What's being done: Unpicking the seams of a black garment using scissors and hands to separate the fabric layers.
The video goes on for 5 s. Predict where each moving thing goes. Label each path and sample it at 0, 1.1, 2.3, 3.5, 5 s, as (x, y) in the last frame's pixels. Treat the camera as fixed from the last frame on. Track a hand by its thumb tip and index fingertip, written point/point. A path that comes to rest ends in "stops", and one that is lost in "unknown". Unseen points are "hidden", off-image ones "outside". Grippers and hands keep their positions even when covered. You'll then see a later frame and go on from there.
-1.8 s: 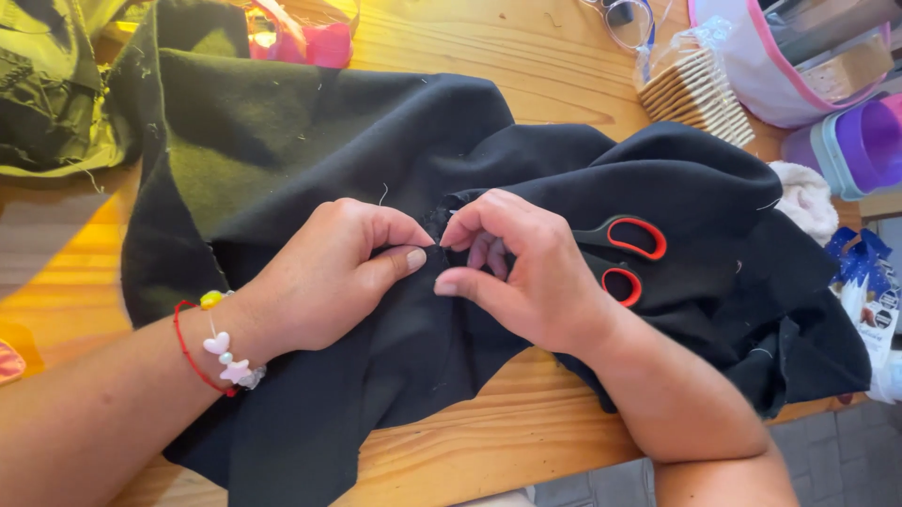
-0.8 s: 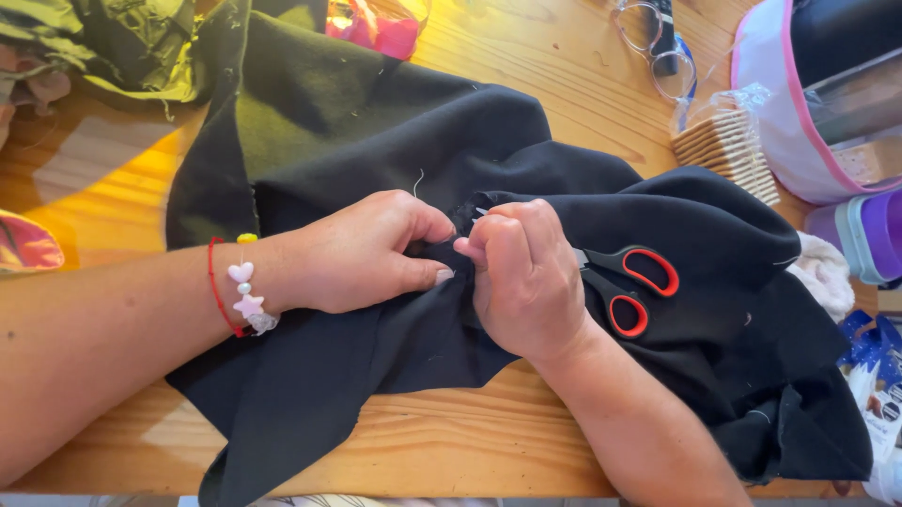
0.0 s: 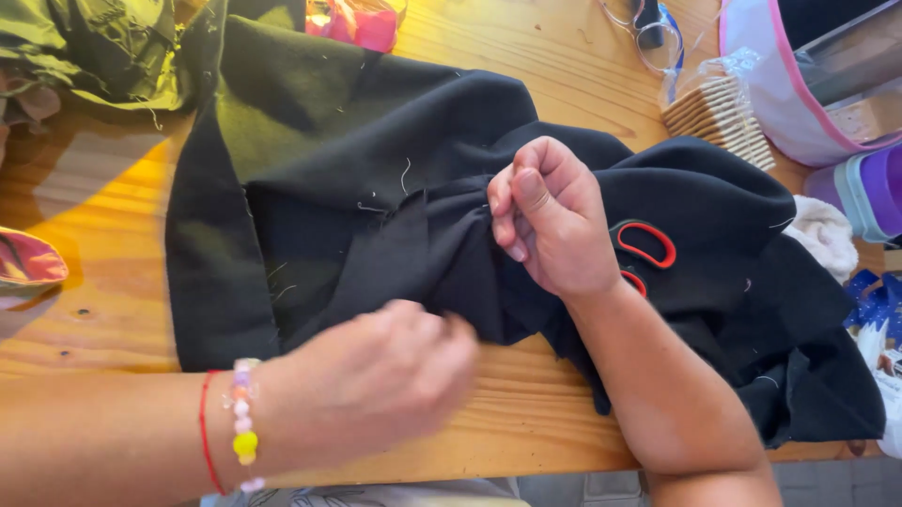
left hand: (444, 365)/(430, 376) (458, 255)/(454, 270) (470, 272)/(468, 289) (442, 278)/(424, 281) (481, 272)/(483, 270)
right hand: (519, 172)/(524, 181) (526, 265)/(549, 226) (512, 268)/(514, 278) (522, 240)/(521, 240) (511, 253)/(509, 237)

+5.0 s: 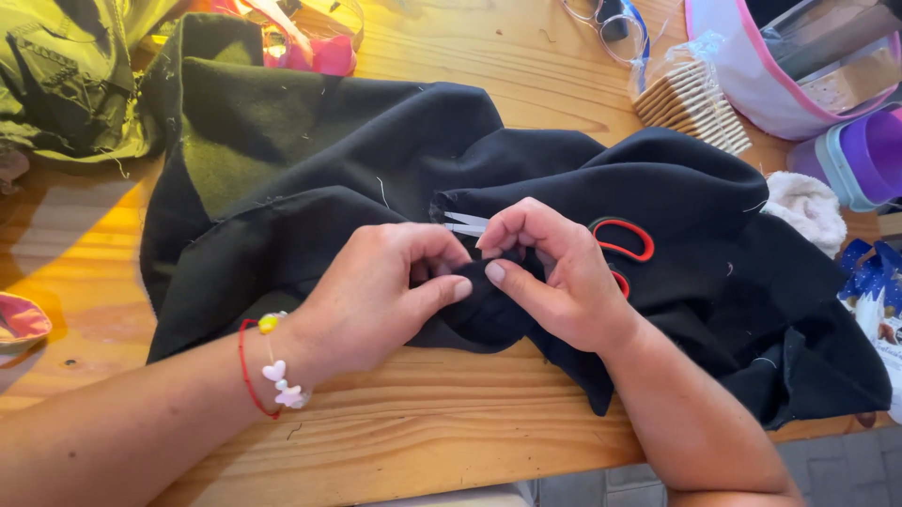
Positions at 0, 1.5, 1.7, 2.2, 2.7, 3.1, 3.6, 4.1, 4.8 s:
red and black scissors: (550, 242) (550, 242) (550, 242) (550, 242) (550, 242) (550, 242) (631, 216) (607, 276) (619, 282)
left hand: (462, 285)/(464, 283) (451, 260)/(461, 263) (448, 261)/(446, 269) (427, 257)/(436, 271) (456, 272)/(451, 275) (452, 268)/(446, 270) (447, 266)/(444, 276) (449, 268)/(447, 283) (452, 277)/(445, 293)
right hand: (488, 264)/(484, 248) (468, 277)/(484, 275) (466, 272)/(481, 279) (465, 272)/(469, 275) (477, 252)/(480, 259) (519, 242)/(515, 218) (599, 222)/(556, 149) (525, 270)/(528, 274) (490, 278)/(531, 281)

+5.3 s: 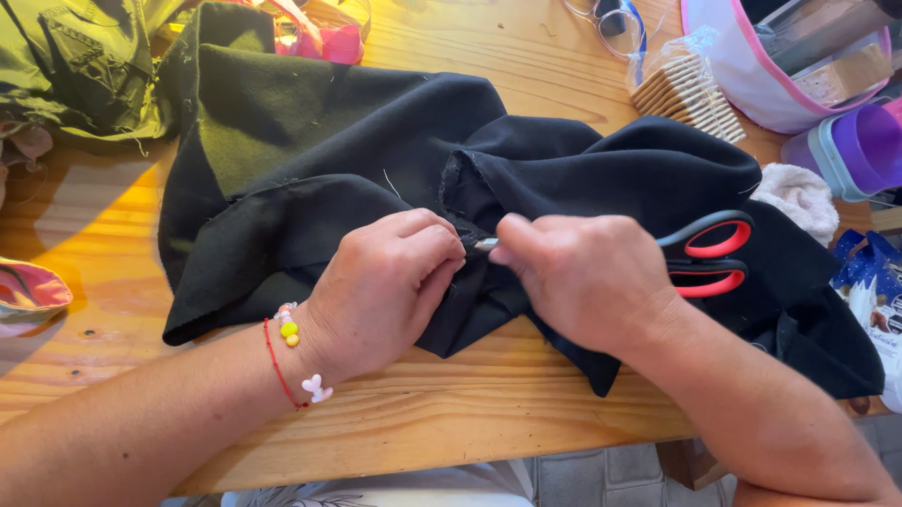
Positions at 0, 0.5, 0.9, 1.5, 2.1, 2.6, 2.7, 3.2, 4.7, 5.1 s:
red and black scissors: (613, 252) (563, 249) (559, 250) (559, 251) (570, 248) (586, 260) (587, 260) (585, 261) (593, 260) (603, 262)
left hand: (454, 252)/(451, 268) (452, 245)/(448, 261) (458, 254)/(449, 262) (464, 260)/(457, 271) (458, 251)/(450, 267) (453, 263)/(451, 279) (452, 264)/(451, 278) (451, 266)/(452, 278) stops
right hand: (499, 244)/(536, 251) (472, 260)/(516, 262) (473, 264)/(500, 267) (473, 268)/(504, 267) (497, 254)/(497, 178) (512, 268)/(518, 272) (510, 268)/(518, 273) (518, 272)/(508, 275) (490, 275)/(494, 277) (485, 273)/(507, 280)

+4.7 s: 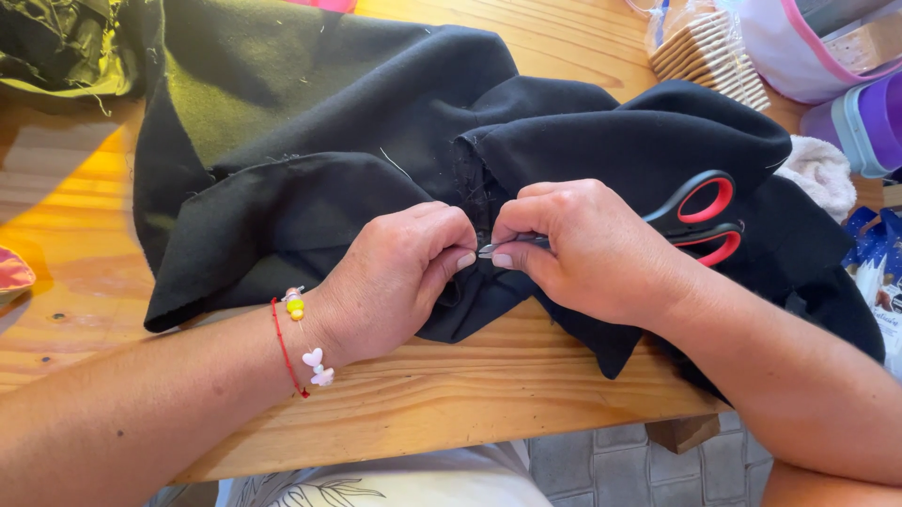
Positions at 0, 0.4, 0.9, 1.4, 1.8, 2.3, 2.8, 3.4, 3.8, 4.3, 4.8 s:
red and black scissors: (613, 239) (625, 242) (629, 239) (583, 250) (578, 253) (586, 246) (586, 247) (589, 252) (590, 249) (587, 262) (633, 261)
left hand: (461, 249)/(462, 261) (460, 250)/(459, 262) (463, 246)/(456, 259) (460, 249)/(460, 260) (451, 245)/(448, 256) (456, 242)/(457, 255) (463, 246)/(451, 265) (430, 269)/(405, 268) (432, 264)/(411, 267) (468, 253)/(467, 264) (469, 256)/(460, 272)
right hand: (498, 253)/(502, 256) (492, 251)/(516, 259) (508, 239)/(513, 231) (483, 248)/(490, 247) (476, 256)/(490, 254) (478, 246)/(489, 238) (504, 246)/(491, 233) (510, 237)/(504, 244) (506, 241)/(508, 246) (493, 258)/(493, 219) (524, 259)/(525, 264)

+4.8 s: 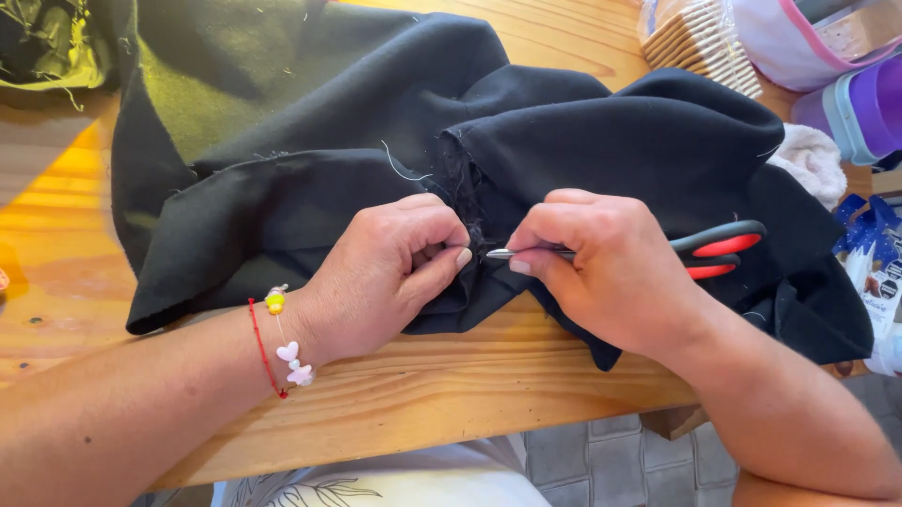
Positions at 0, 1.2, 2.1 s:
right hand: (517, 253)/(518, 258) (507, 257)/(511, 259) (547, 266)/(530, 274)

